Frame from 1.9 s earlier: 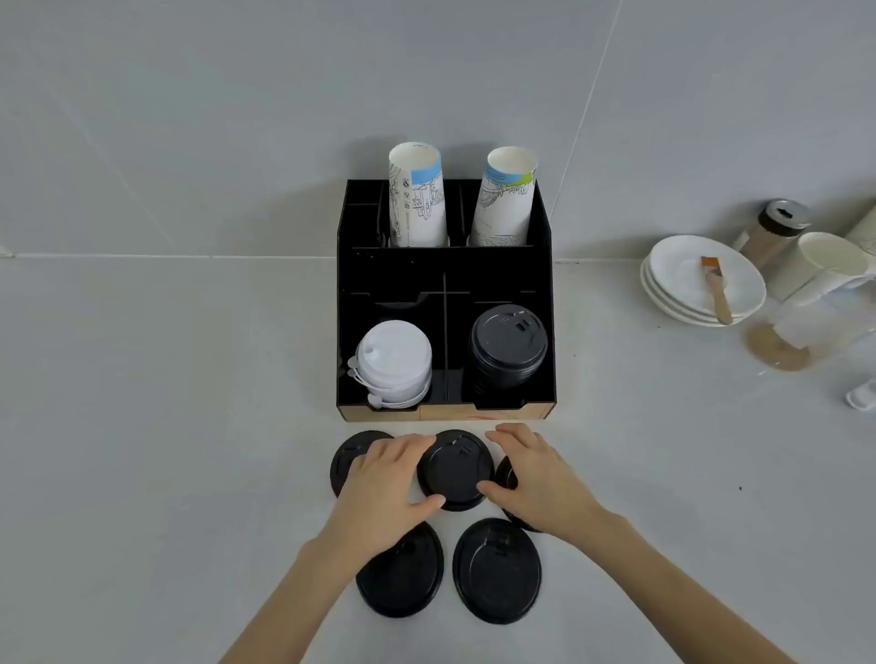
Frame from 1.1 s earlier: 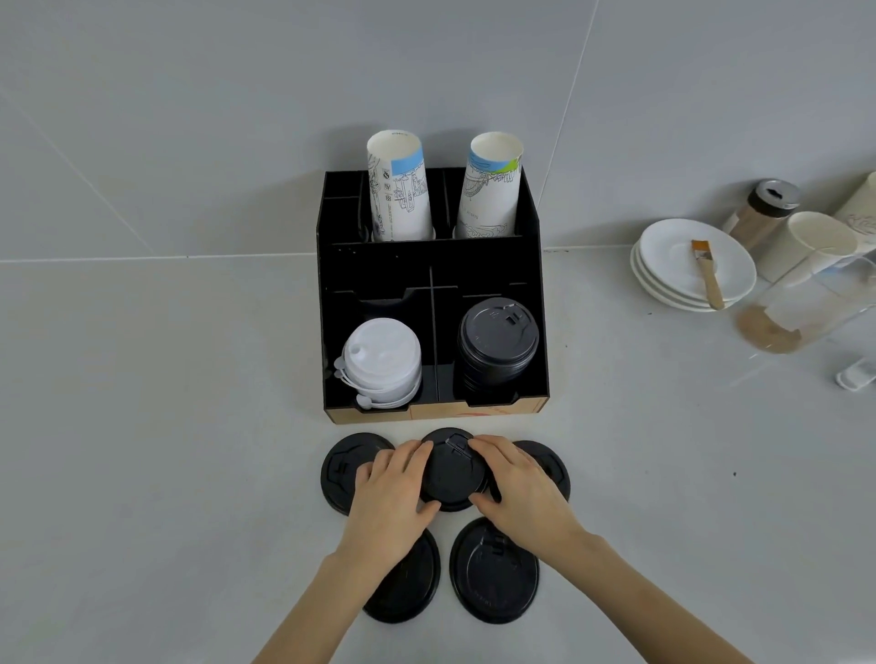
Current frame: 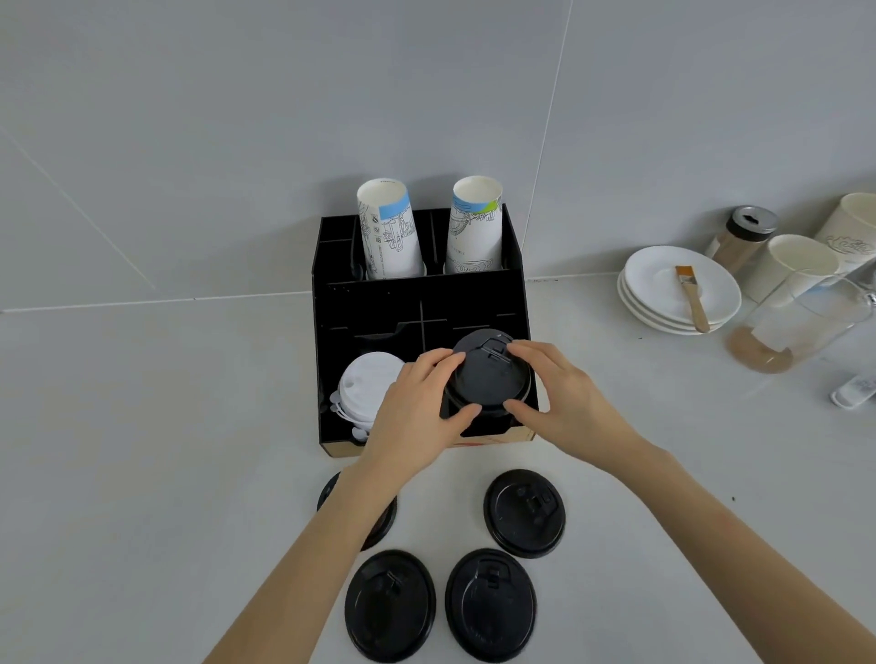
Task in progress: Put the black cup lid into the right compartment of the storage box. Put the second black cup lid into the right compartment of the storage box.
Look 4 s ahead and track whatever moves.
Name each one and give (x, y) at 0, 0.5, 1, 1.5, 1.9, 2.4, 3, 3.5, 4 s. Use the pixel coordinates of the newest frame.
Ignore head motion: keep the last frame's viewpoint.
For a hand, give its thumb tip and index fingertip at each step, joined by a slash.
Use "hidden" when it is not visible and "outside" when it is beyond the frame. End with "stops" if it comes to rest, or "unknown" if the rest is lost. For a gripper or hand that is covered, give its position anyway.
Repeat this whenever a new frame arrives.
black plastic cup lid: (524, 512) (524, 512) (524, 512) (524, 512) (524, 512) (524, 511) (514, 470) (499, 374) (490, 354)
left hand: (479, 398)/(464, 344) (480, 379)/(470, 330) (488, 384)/(474, 334) (476, 401)/(466, 353) (493, 498)/(489, 447) (509, 527)/(499, 470) (499, 487)/(487, 423) (491, 404)/(468, 340) (483, 379)/(460, 326)
right hand: (505, 394)/(506, 339) (503, 378)/(508, 331) (495, 386)/(513, 343) (516, 407)/(526, 358) (544, 506)/(548, 448) (540, 537)/(541, 478) (534, 496)/(536, 431) (519, 403)/(523, 348) (507, 379)/(511, 331)

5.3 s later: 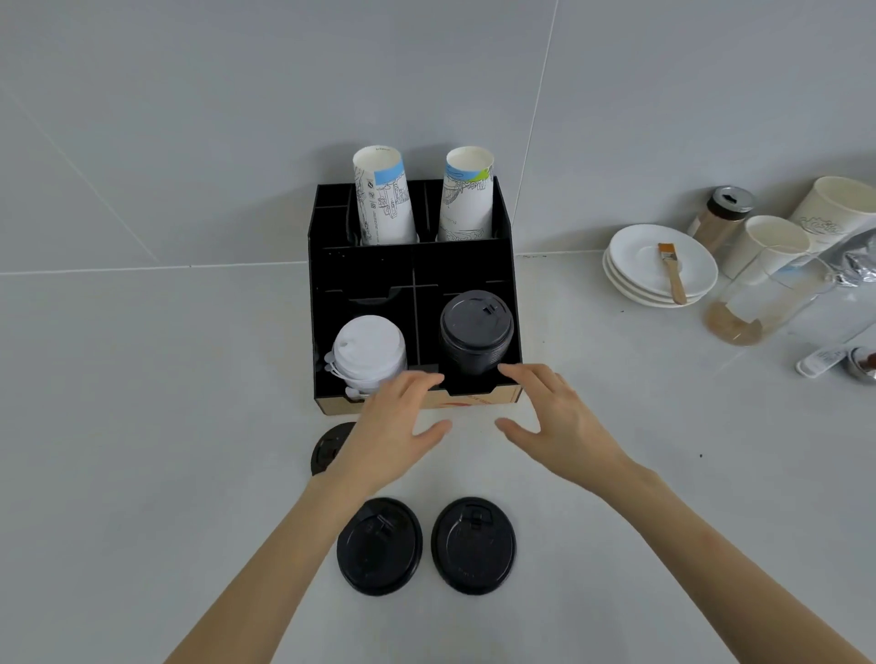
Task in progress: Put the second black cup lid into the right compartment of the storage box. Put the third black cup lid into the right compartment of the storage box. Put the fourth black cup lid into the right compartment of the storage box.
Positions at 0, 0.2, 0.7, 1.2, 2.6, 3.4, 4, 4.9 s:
black plastic cup lid: (474, 545) (474, 545) (474, 545) (473, 538) (483, 324) (484, 320) (481, 319) (477, 315)
left hand: (452, 416)/(445, 369) (447, 467)/(441, 417) (454, 551)/(448, 487) (464, 556)/(455, 489) (496, 352)/(469, 285) (482, 342)/(474, 284) (480, 341)/(466, 285) (386, 426)/(380, 376)
right hand: (497, 415)/(497, 360) (495, 469)/(494, 411) (489, 573)/(482, 485) (486, 561)/(483, 482) (495, 347)/(503, 304) (488, 343)/(502, 306) (487, 339)/(501, 304) (423, 440)/(418, 393)

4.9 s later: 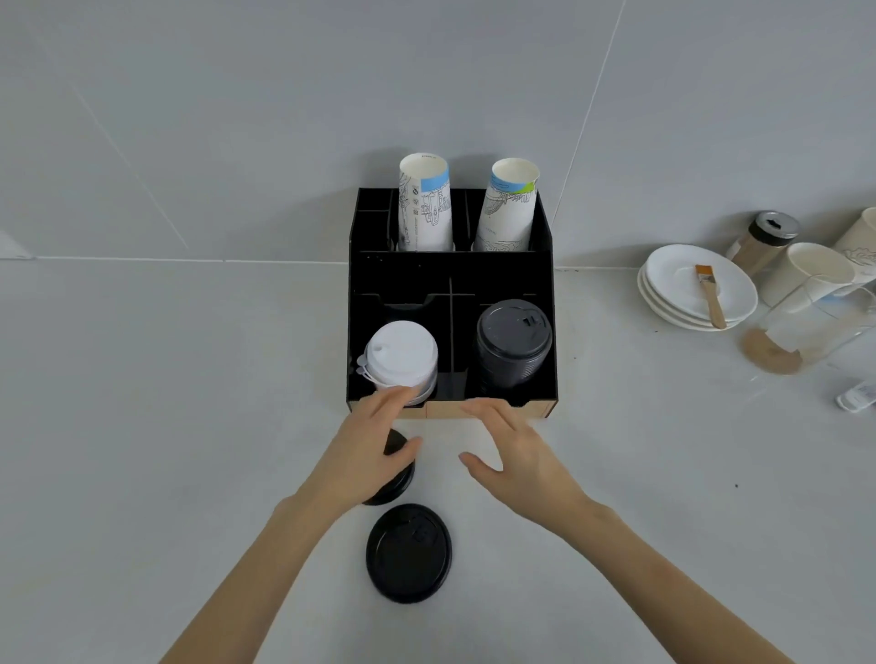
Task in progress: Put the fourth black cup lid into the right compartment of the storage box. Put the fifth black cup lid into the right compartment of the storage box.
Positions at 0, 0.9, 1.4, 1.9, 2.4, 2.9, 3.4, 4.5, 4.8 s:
black plastic cup lid: (408, 552) (408, 550) (448, 483) (504, 359) (514, 323) stops
left hand: (421, 436)/(416, 384) (394, 595)/(380, 506) (446, 507)/(422, 433) (491, 383)/(481, 320) (506, 344)/(497, 291) (504, 350)/(496, 300) (501, 350)/(496, 300) (364, 465)/(355, 420) (362, 491)/(348, 432)
right hand: (458, 453)/(454, 404) (424, 570)/(416, 499) (463, 506)/(467, 436) (518, 390)/(526, 329) (525, 345)/(538, 299) (522, 353)/(536, 310) (524, 354)/(538, 308) (399, 462)/(394, 418) (394, 482)/(385, 430)

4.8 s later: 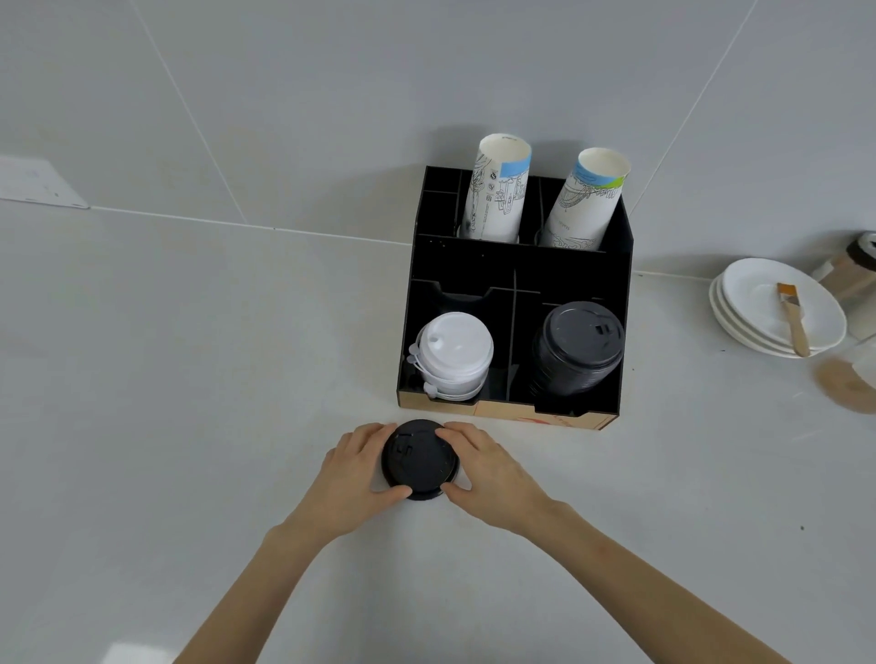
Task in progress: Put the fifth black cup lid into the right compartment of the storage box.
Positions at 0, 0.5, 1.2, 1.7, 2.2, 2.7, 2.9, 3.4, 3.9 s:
black plastic cup lid: (419, 459) (426, 464) (469, 427) (486, 414) (523, 401) (583, 353) (588, 339) (595, 326) (583, 333)
left hand: (413, 486)/(396, 420) (426, 495)/(407, 423) (445, 448)/(435, 404) (485, 445)/(465, 373) (520, 433)/(501, 360) (562, 377)/(562, 315) (586, 361)/(581, 296) (602, 339)/(600, 280) (586, 347)/(589, 292)
right hand: (441, 478)/(435, 424) (443, 483)/(439, 425) (477, 460)/(493, 396) (501, 456)/(519, 380) (542, 433)/(566, 366) (592, 388)/(624, 335) (595, 372)/(628, 325) (602, 351)/(629, 312) (588, 360)/(610, 323)

